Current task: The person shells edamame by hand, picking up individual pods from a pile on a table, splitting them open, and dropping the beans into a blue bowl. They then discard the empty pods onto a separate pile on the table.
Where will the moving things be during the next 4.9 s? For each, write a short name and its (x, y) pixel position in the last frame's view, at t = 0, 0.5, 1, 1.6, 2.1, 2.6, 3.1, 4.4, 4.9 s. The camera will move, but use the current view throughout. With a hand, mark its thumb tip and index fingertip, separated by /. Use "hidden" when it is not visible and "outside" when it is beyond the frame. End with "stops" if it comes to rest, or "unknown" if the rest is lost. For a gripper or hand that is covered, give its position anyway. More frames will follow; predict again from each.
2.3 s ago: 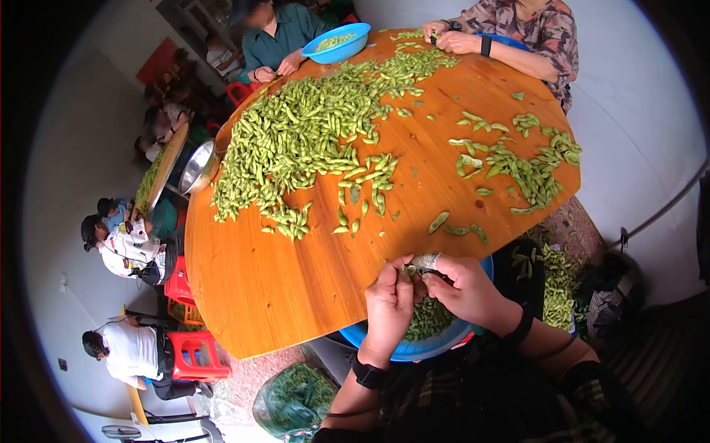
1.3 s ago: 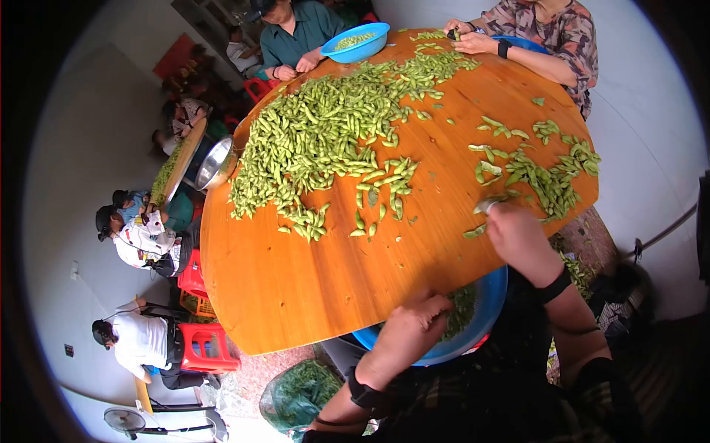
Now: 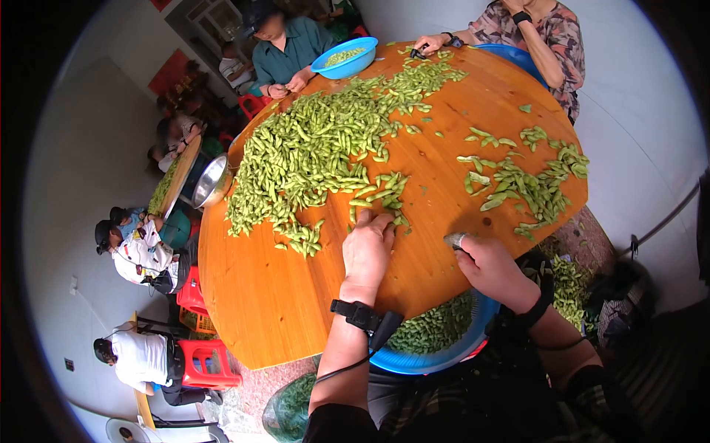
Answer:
small black pod cutter: (458, 247) (451, 242) (438, 231) (432, 236) (433, 233) (434, 239) (499, 211) (439, 250) (442, 253)
green edamame pod: hidden (403, 234) (411, 232) (411, 231) (414, 234) (414, 235) (477, 211) hidden hidden
left hand: (388, 229)/(387, 222) (406, 235)/(405, 228) (401, 225)/(408, 223) (415, 239)/(415, 221) (415, 239)/(419, 226) (409, 235)/(417, 222) (430, 305)/(430, 295) (422, 258)/(420, 254) (414, 250)/(415, 244)
right hand: (460, 254)/(459, 249) (449, 249)/(446, 253) (432, 237)/(424, 237) (424, 241)/(416, 241) (425, 240)/(418, 241) (425, 244)/(416, 240) (495, 215)/(493, 221) (431, 256)/(429, 261) (434, 259)/(429, 262)

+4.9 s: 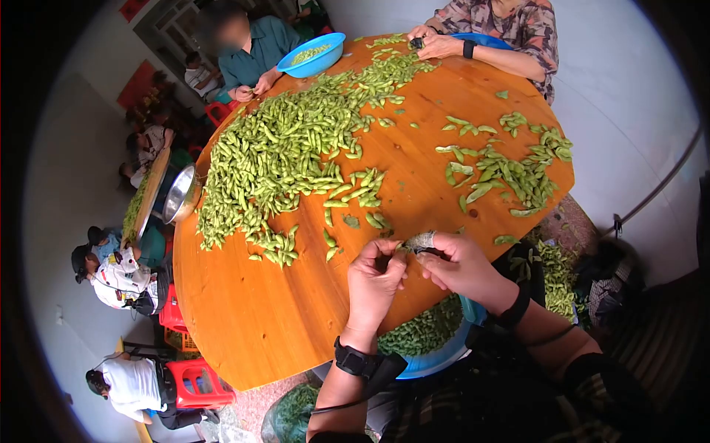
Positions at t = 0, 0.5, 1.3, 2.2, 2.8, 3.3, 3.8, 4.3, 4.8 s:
small black pod cutter: (430, 251) (429, 254) (468, 223) (424, 254) (421, 259) (420, 250) (420, 262) (454, 228) (485, 221)
green edamame pod: (404, 248) (405, 254) (450, 236) hidden hidden hidden hidden hidden hidden
green edamame pod: (330, 239) (330, 239) (330, 239) (389, 249) (398, 256) (396, 257) (396, 259) (437, 225) hidden
left hand: (399, 251)/(400, 244) (386, 253)/(399, 246) (415, 305)/(416, 294) (392, 258)/(392, 238) (401, 268)/(399, 240) (397, 258)/(402, 240) (391, 262)/(399, 246) (401, 295)/(403, 283) (333, 259)/(335, 250)
right hand: (422, 259)/(417, 262) (420, 261)/(411, 257) (458, 232)/(456, 231) (416, 260)/(404, 260) (414, 264)/(414, 273) (418, 256)/(410, 260) (412, 268)/(401, 261) (455, 241)/(445, 224) (481, 223)/(479, 215)

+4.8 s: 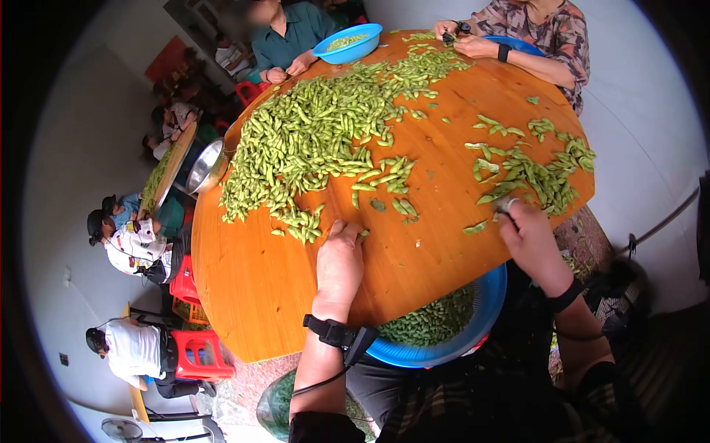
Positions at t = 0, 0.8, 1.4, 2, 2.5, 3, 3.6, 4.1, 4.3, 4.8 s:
small black pod cutter: (507, 217) (447, 253) (446, 257) (443, 251) (517, 200) (516, 201) (467, 217) (443, 237) (441, 236) (437, 237)
green edamame pod: (362, 234) (421, 247) (424, 250) (424, 250) (500, 197) hidden hidden hidden hidden hidden
green edamame pod: (364, 187) (364, 187) (364, 187) (364, 187) (364, 187) (377, 173) (421, 207) (423, 231) stops
left hand: (357, 239)/(360, 231) (421, 258)/(421, 238) (427, 257)/(421, 250) (415, 252)/(422, 251) (414, 302)/(418, 299) (388, 191)/(387, 181) (418, 218)/(421, 206) (424, 243)/(425, 221) (427, 246)/(428, 225) (423, 245)/(425, 234)
right hand: (503, 219)/(502, 211) (440, 256)/(435, 265) (440, 262)/(436, 268) (439, 261)/(429, 264) (514, 203)/(509, 203) (513, 206)/(516, 210) (467, 222)/(455, 219) (439, 245)/(435, 253) (438, 242)/(432, 250) (433, 244)/(427, 249)

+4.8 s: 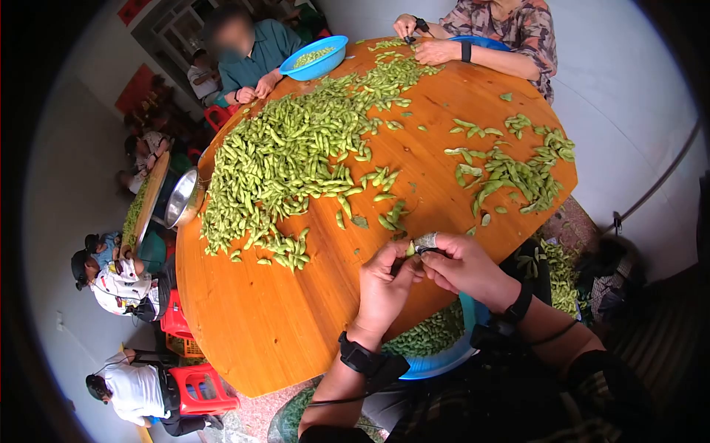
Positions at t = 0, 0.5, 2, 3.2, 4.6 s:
small black pod cutter: (430, 250) (437, 243) (451, 217) (445, 260) (429, 261)
green edamame pod: (410, 248) (416, 250) (434, 243) (434, 277) (419, 263)
left hand: (417, 259)/(417, 248) (409, 252)/(413, 232) (416, 254)/(421, 241) (426, 262)/(429, 260) (421, 262)/(426, 251)
right hand: (427, 257)/(421, 263) (433, 253)/(424, 257) (435, 228)/(439, 234) (436, 268)/(453, 261) (430, 264)/(440, 261)

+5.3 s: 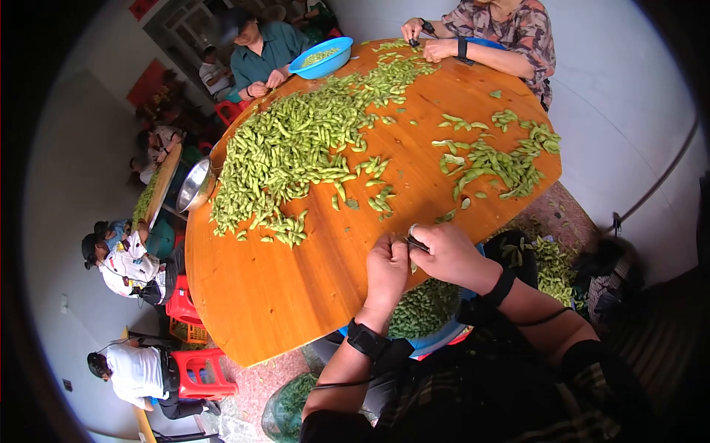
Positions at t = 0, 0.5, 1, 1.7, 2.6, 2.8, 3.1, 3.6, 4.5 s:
small black pod cutter: (417, 244) (482, 174) (470, 196) (426, 220) (461, 239) (450, 248) (448, 250) (441, 247) (484, 190)
green edamame pod: (412, 261) (471, 194) (463, 191) (479, 209) stops
green edamame pod: hidden hidden (388, 193) (408, 218) (428, 242) (430, 244) (429, 246) (422, 247) (471, 190)
left hand: (403, 234)/(405, 247) (429, 307)/(431, 302) (387, 197)/(384, 189) (406, 232)/(406, 208) (431, 252)/(428, 239) (432, 253)/(427, 229) (426, 255)/(423, 229) (421, 257)/(425, 237) (388, 247)/(381, 248)
right hand: (414, 247)/(426, 244) (475, 185)/(484, 172) (471, 200)/(473, 197) (423, 227)/(421, 235) (459, 240)/(451, 243) (448, 254)/(447, 261) (444, 257)/(439, 264) (441, 254)/(432, 259) (480, 196)/(486, 197)

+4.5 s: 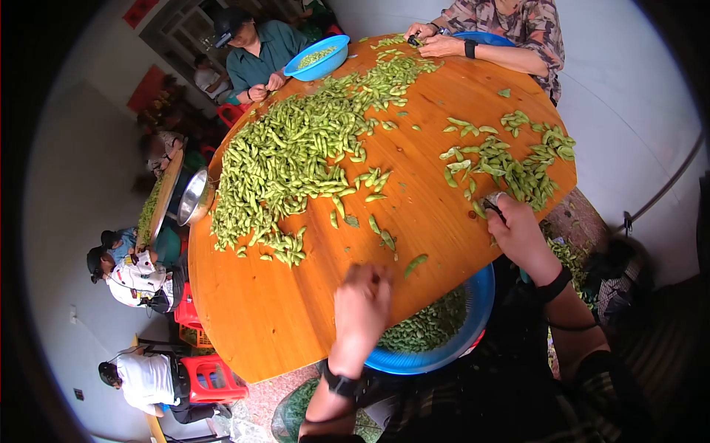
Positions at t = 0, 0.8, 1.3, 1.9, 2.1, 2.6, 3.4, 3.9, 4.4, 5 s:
small black pod cutter: (494, 208) (436, 228) (434, 226) (440, 223) (475, 207) (473, 209) (427, 223) (422, 234) (429, 227) (451, 219)
green edamame pod: (374, 225) (417, 221) (416, 227) (418, 222) (458, 202) hidden hidden hidden hidden hidden
green edamame pod: hidden hidden hidden (373, 198) (373, 198) (366, 189) (394, 221) (403, 227) (406, 227) (435, 216)
left hand: (388, 275)/(381, 274) (416, 235)/(419, 212) (415, 237)/(419, 215) (404, 233)/(416, 216) (391, 278)/(401, 270) (368, 202)/(367, 195) (404, 229)/(403, 217) (408, 239)/(405, 215) (406, 232)/(415, 221) (381, 259)/(386, 256)
right hand: (489, 215)/(495, 215) (431, 236)/(427, 243) (430, 233)/(425, 238) (435, 231)/(426, 226) (473, 212)/(473, 208) (475, 217)/(476, 214) (422, 228)/(419, 233) (419, 241)/(418, 248) (429, 234)/(419, 236) (448, 225)/(438, 217)

